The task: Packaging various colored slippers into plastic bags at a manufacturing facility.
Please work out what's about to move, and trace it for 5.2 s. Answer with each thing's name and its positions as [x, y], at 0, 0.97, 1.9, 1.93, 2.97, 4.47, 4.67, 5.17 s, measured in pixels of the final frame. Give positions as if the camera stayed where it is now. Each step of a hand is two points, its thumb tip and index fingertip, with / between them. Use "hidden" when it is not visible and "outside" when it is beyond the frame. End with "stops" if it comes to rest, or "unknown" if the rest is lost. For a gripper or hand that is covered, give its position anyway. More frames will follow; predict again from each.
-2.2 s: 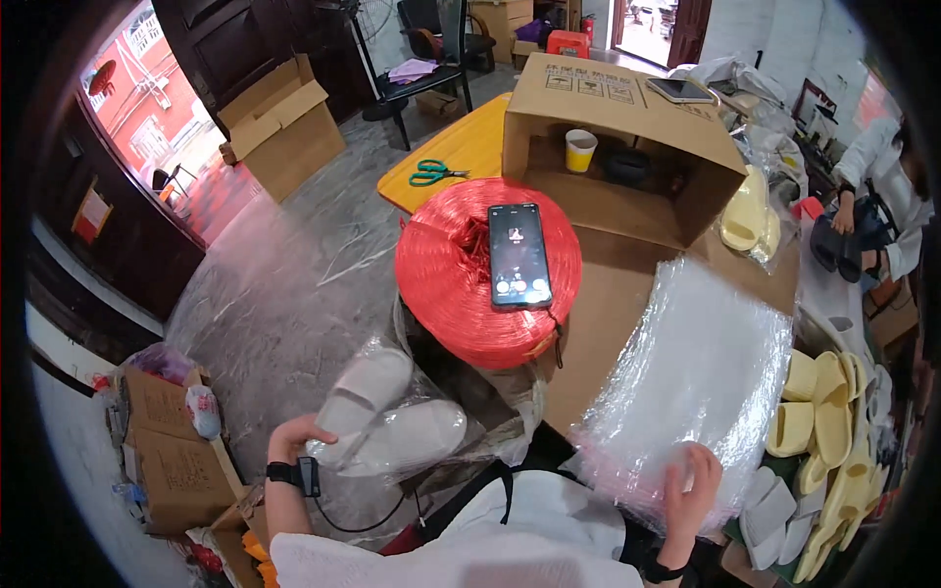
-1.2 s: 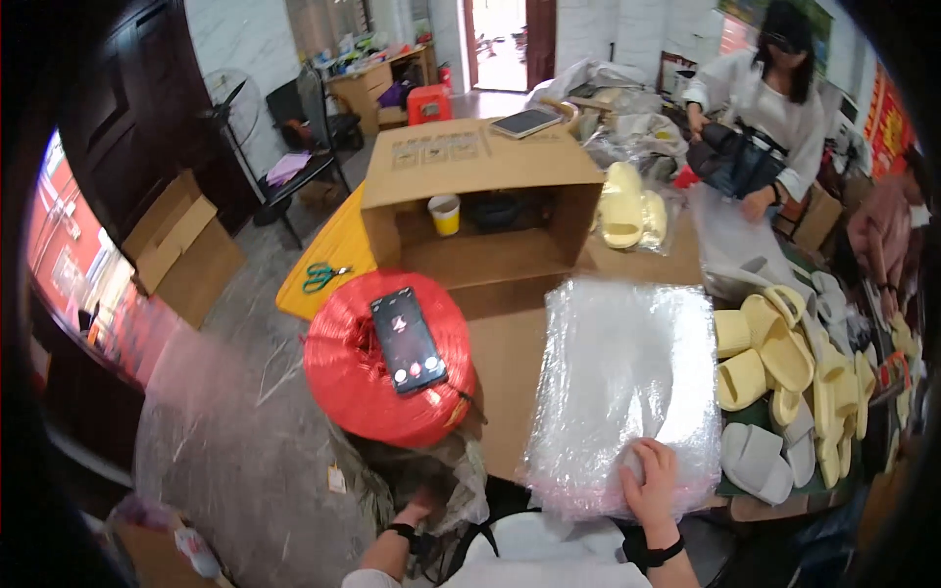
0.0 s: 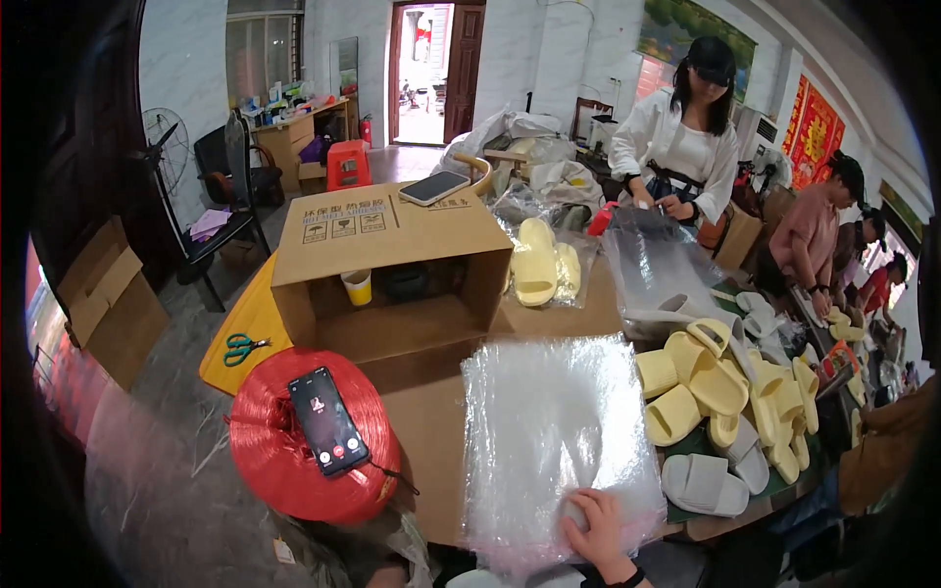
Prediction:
light gray slipper pair: [713, 479] [713, 479] [713, 479] [713, 479] [714, 495] [571, 440] [588, 454] [599, 468]
left hand: [438, 501]/[438, 498] [425, 540]/[424, 537] [536, 567]/[550, 531] [540, 552]/[551, 515] unknown
right hand: [565, 520]/[573, 498] [567, 516]/[577, 495] [564, 515]/[573, 490] [566, 516]/[575, 491] [725, 487]/[734, 480] [577, 441]/[592, 440] [602, 448]/[614, 457] [613, 468]/[623, 468]

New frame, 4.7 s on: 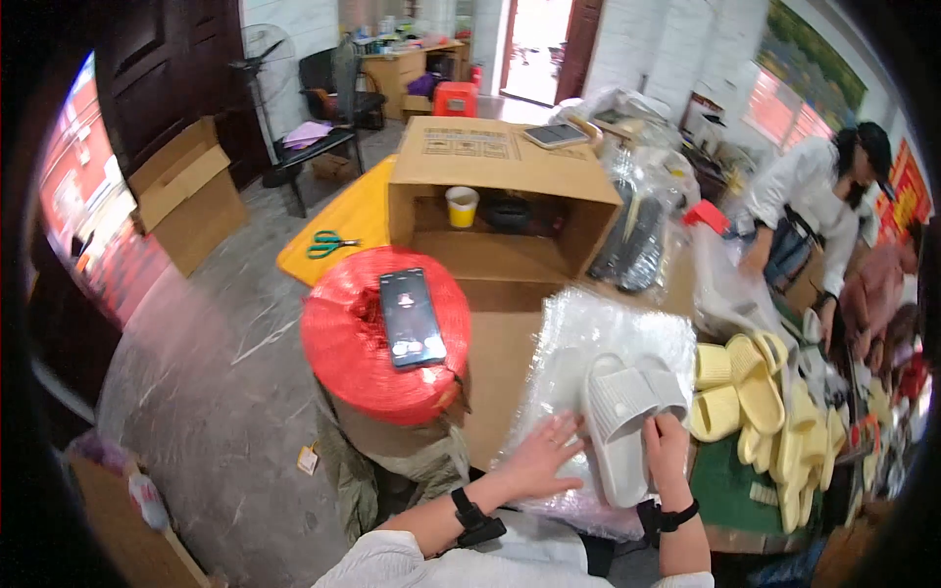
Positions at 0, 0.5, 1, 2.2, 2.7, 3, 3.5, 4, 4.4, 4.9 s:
light gray slipper pair: [632, 422] [639, 439] [709, 519] [692, 520] [638, 501] [646, 505] [621, 448] [613, 384] [621, 387] [621, 387]
left hand: [579, 482]/[580, 439] [571, 494]/[581, 438] [587, 492]/[607, 441] [591, 440]/[595, 433] [602, 443]/[609, 433] [608, 476]/[628, 458] [617, 507]/[651, 499] [564, 490]/[584, 475] [527, 452]/[511, 455] [513, 458]/[512, 460]
right hand: [646, 421]/[653, 433] [649, 444]/[657, 448] [707, 529]/[708, 521] [688, 535]/[695, 522] [636, 531]/[647, 524] [630, 525]/[642, 522] [618, 469]/[626, 466] [599, 426]/[623, 400] [696, 517]/[679, 525] [657, 485]/[653, 484]

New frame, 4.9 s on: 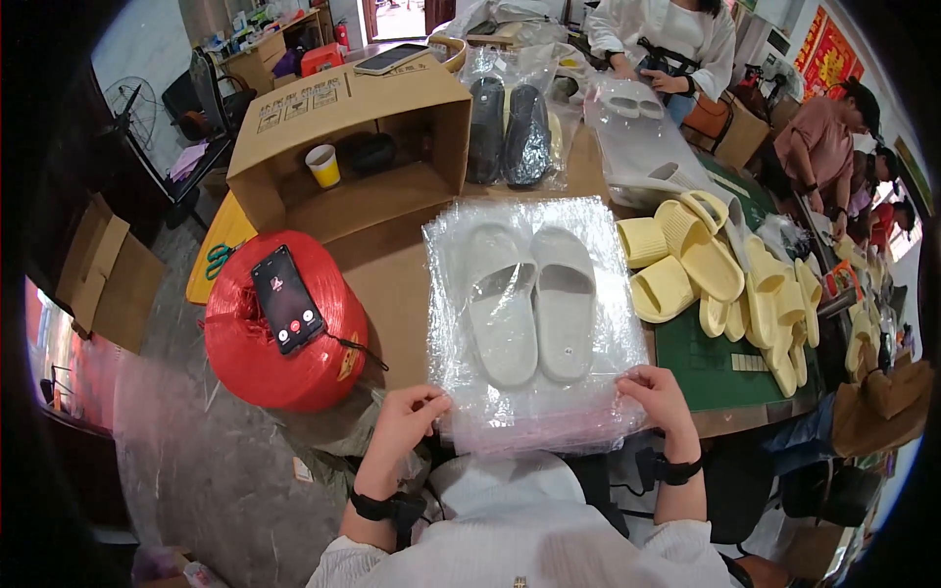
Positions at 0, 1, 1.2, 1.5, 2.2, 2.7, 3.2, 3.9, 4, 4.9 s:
light gray slipper pair: [531, 303] [531, 303] [531, 303] [531, 303] [534, 309] [559, 299] [508, 338] [354, 461] [355, 442] hidden
clear plastic bag: [534, 320] [532, 313] [532, 313] [532, 313] [535, 314] [563, 307] [517, 326] [363, 462] [364, 442] hidden
left hand: [448, 402]/[450, 405] [500, 398]/[502, 353] [515, 404]/[519, 359] [500, 391]/[477, 340] [516, 349]/[475, 321] [518, 379]/[521, 363] [452, 442]/[457, 400] [324, 483]/[334, 477] [336, 465]/[339, 457] [352, 392]/[363, 378]
right hand: [619, 387]/[615, 386] [600, 371]/[599, 337] [550, 382]/[557, 337] [552, 379]/[559, 335] [585, 356]/[608, 332] [578, 378]/[612, 342] [561, 446]/[563, 395] [547, 389]/[551, 347] stops

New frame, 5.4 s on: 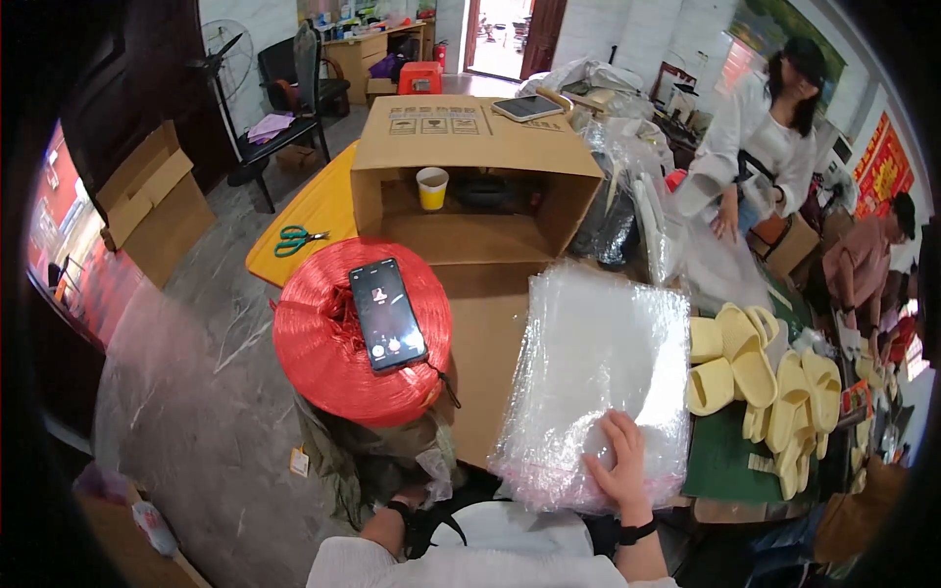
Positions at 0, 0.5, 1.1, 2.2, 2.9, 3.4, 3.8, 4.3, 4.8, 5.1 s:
yellow slipper pair: [747, 360] [747, 360] [747, 360] [747, 360] [756, 342] [798, 343] [626, 365] [608, 384] [608, 377] [609, 376]
gray-green woven sack: [368, 459] [393, 463] [399, 466] [384, 467] stops
left hand: [431, 492]/[431, 486] [388, 473]/[403, 471] [431, 481]/[427, 486] [565, 451]/[574, 419] stops

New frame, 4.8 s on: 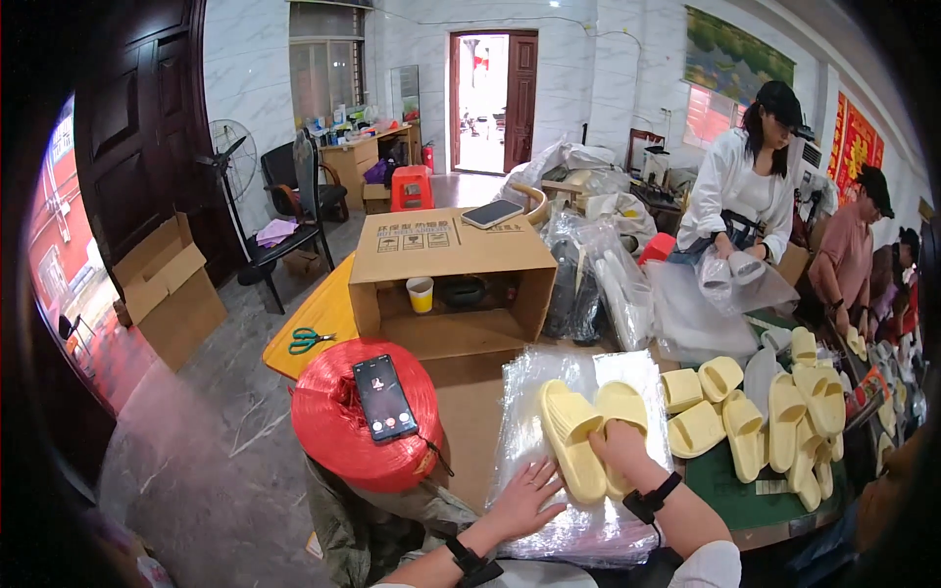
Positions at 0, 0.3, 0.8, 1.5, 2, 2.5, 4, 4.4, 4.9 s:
yellow slipper pair: [593, 437] [593, 436] [626, 467] [611, 477] stops
right hand: [583, 440]/[607, 437] [592, 428]/[608, 437] [630, 473]/[641, 483] [612, 493]/[626, 486] [612, 492]/[624, 490] [606, 495]/[621, 493] [612, 493]/[625, 492] [608, 492]/[625, 490] [603, 496]/[626, 490]

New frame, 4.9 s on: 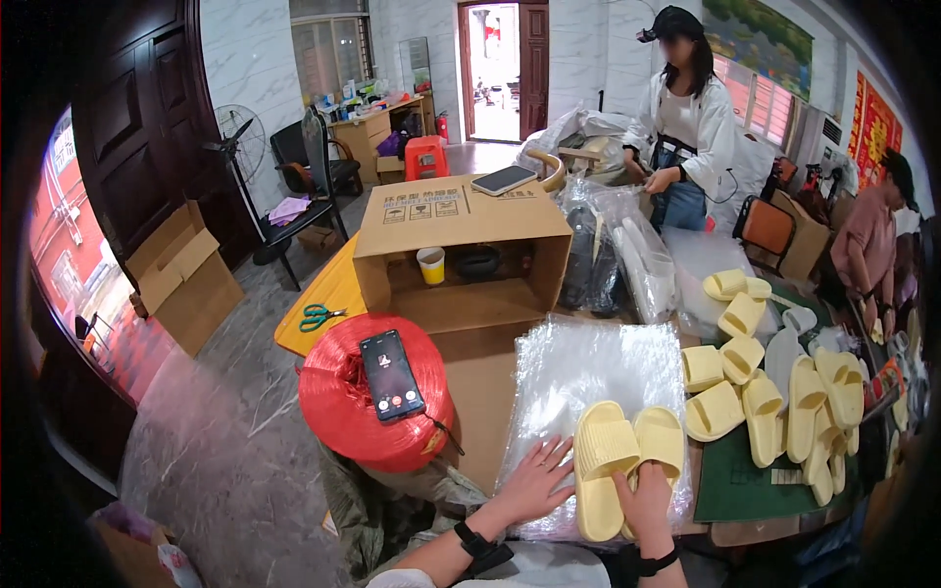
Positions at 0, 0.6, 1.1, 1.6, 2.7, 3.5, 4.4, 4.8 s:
yellow slipper pair: [626, 465] [626, 465] [626, 465] [626, 465] [626, 465] [628, 459] [725, 476] [696, 467]
left hand: [573, 488]/[576, 455] [574, 485]/[578, 451] [574, 486]/[578, 452] [574, 486]/[578, 454] [576, 486]/[581, 453] [573, 488]/[575, 453] [576, 504]/[576, 450] [585, 506]/[596, 468]

